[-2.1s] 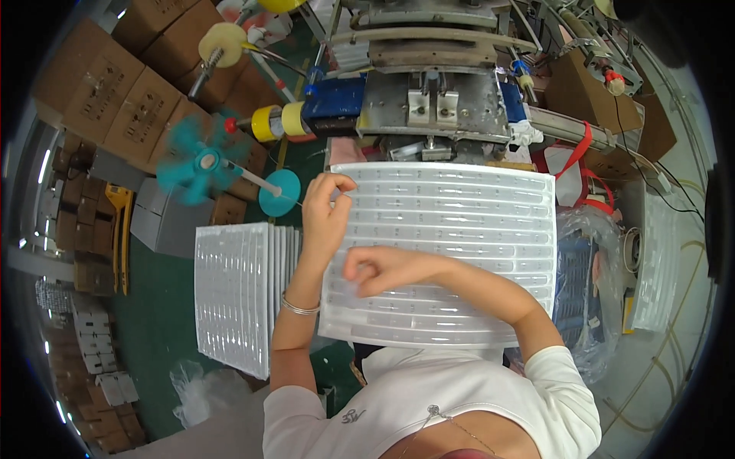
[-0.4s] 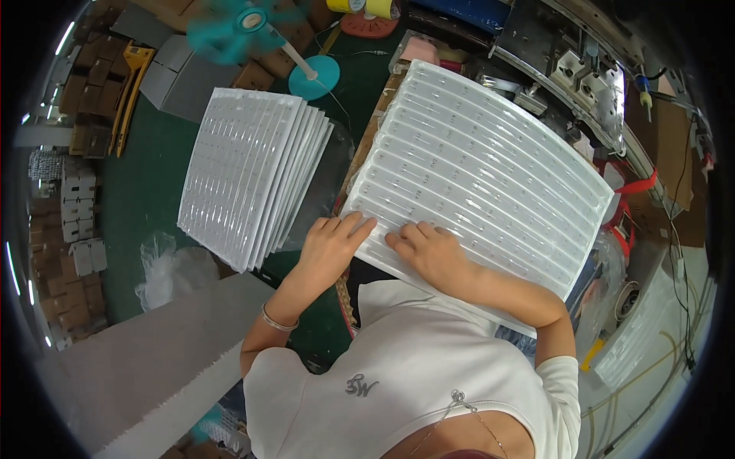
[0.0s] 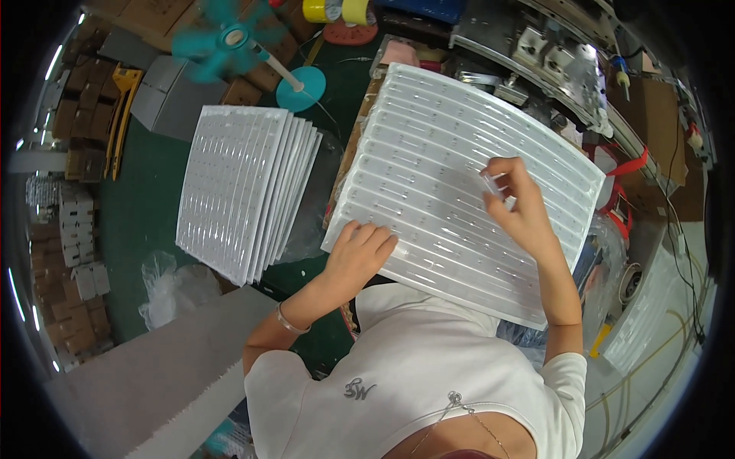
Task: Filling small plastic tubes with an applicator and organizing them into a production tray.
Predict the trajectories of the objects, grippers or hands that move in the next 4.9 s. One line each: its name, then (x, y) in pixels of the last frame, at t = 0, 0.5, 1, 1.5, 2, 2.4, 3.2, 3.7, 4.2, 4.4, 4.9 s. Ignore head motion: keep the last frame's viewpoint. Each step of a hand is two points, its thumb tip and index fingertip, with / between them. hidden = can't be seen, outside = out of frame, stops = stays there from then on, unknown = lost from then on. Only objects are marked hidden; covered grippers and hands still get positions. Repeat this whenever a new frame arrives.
small clear plastic tube: (542, 26) (542, 26) (535, 56) (343, 125) (355, 161) hidden hidden hidden hidden hidden hidden
small clear plastic tube: (491, 185) (543, 134) (569, 39) (555, 32) (540, 25) (528, 21) (512, 70) (421, 244) hidden hidden hidden
small clear plastic tube: hidden hidden hidden hidden (441, 235) (530, 146) (573, 28) (576, 33) (579, 39) stops
small clear plastic tube: hidden hidden hidden hidden hidden hidden hidden hidden (463, 255) (509, 222) (642, 146)
left hand: (379, 253)/(392, 236) (467, 112)/(471, 78) (533, 74)/(536, 53) (324, 116)/(337, 105) (348, 138)/(366, 125) (434, 131)/(449, 117) (503, 108)/(522, 83) (405, 259)/(419, 243) (418, 265)/(433, 255) (408, 267)/(426, 257) (436, 201)/(446, 186)
right hand: (484, 199)/(483, 181) (541, 152)/(542, 128) (565, 46)/(572, 37) (475, 190)/(472, 166) (437, 241)/(433, 228) (512, 155)/(515, 141) (561, 41)/(565, 28) (459, 253)/(448, 235) (470, 270)/(461, 259) (497, 239)/(490, 217) (595, 160)/(599, 139)

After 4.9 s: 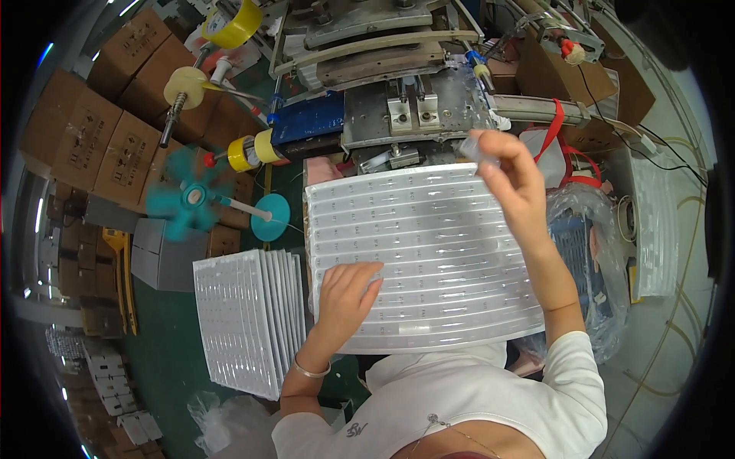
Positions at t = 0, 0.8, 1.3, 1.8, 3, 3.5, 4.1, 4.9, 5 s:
small clear plastic tube: (410, 92) (367, 77) (330, 223) (348, 280) hidden hidden hidden hidden hidden
small clear plastic tube: (475, 150) (447, 99) (403, 76) hidden (386, 78) (409, 75) (341, 252) (335, 270) (335, 275)
small clear plastic tube: hidden hidden hidden hidden (450, 183) (433, 80) hidden hidden hidden
left hand: (377, 283)/(377, 269) (394, 93)/(379, 74) (343, 229)/(333, 213) (324, 279)/(329, 270) (354, 222)/(362, 201) (416, 103)/(407, 87) (322, 238)/(323, 232) (306, 255)/(324, 236) (312, 259)/(327, 241)
right hand: (474, 178)/(468, 158) (456, 114)/(457, 96) (418, 87)/(422, 64) (439, 331)/(426, 325) (453, 197)/(446, 179) (441, 95)/(442, 78) (319, 119)/(327, 105) (468, 247)/(461, 236) (470, 270)/(463, 260)

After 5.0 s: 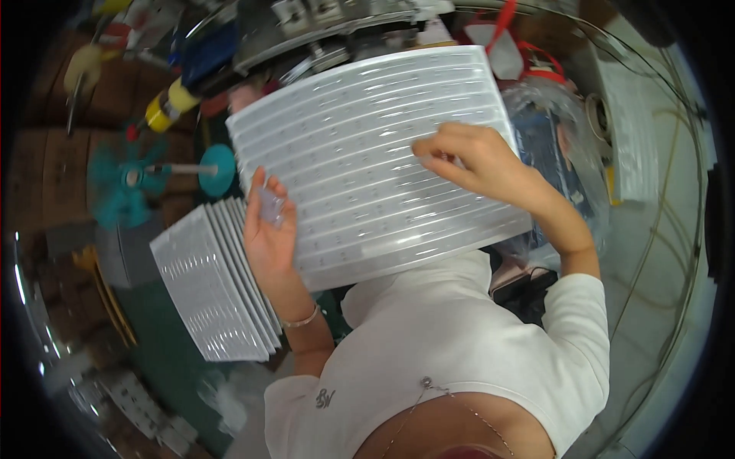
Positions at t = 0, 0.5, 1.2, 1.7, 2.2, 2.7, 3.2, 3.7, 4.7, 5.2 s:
small clear plastic tube: (270, 205) (389, 242) hidden hidden hidden hidden hidden hidden hidden hidden
small clear plastic tube: hidden hidden hidden hidden hidden hidden hidden outside (285, 212) (424, 232)
small clear plastic tube: hidden (425, 229) (575, 153) hidden hidden hidden hidden (477, 21) hidden hidden
left hand: (245, 196)/(258, 170) (393, 255)/(393, 240) (417, 250)/(432, 238) (406, 262)/(417, 243) (415, 269)/(427, 250) (412, 273)/(423, 257) (400, 242)/(409, 222) outside (262, 210)/(272, 193) (411, 245)/(424, 230)
right hand: (431, 167)/(420, 156) (446, 234)/(431, 230) (573, 164)/(579, 132) (552, 276)/(561, 283) (522, 288)/(527, 297) (582, 290)/(579, 291) (589, 230)/(593, 224) (479, 37)/(476, 13) (441, 187)/(425, 174) (467, 217)/(445, 211)

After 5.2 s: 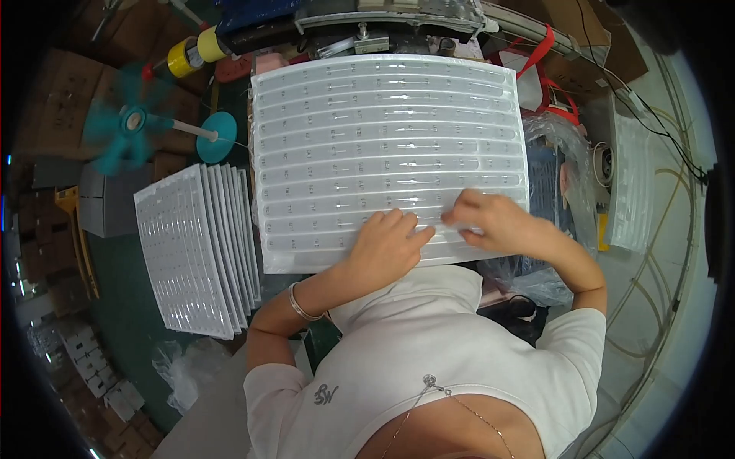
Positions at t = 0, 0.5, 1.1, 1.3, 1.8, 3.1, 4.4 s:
small clear plastic tube: hidden hidden (380, 38) (385, 132) (443, 244) hidden hidden
small clear plastic tube: (452, 223) (489, 63) outside outside hidden outside (468, 223)
small clear plastic tube: hidden hidden hidden hidden (462, 222) outside hidden
left hand: (411, 243)/(427, 230) (348, 112)/(363, 82) (384, 50)/(381, 29) (397, 141)/(393, 116) (432, 260)/(445, 246) outside (459, 235)/(468, 222)
right hand: (470, 227)/(450, 216) (496, 78)/(491, 62) outside outside (476, 237)/(461, 221) (457, 5)/outside (500, 234)/(487, 224)

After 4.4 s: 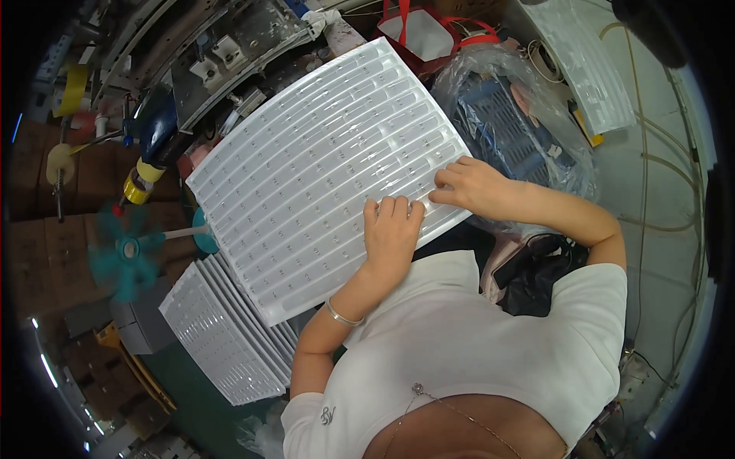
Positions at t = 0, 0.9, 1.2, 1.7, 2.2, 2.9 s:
small clear plastic tube: hidden (198, 38) (212, 134) (237, 208) (278, 199) hidden
small clear plastic tube: (441, 189) (214, 20) (181, 30) (203, 30) (186, 39) (168, 50)
left hand: (417, 218)/(416, 202) (218, 38)/(203, 33) (221, 135)/(210, 124) (237, 210)/(244, 196) (286, 209)/(302, 186) (222, 54)/(199, 54)
right hand: (452, 197)/(433, 195) (262, 32)/(253, 16) (210, 42)/(215, 29) (426, 110)/(412, 98) (467, 107)/(463, 88) (293, 32)/(287, 16)

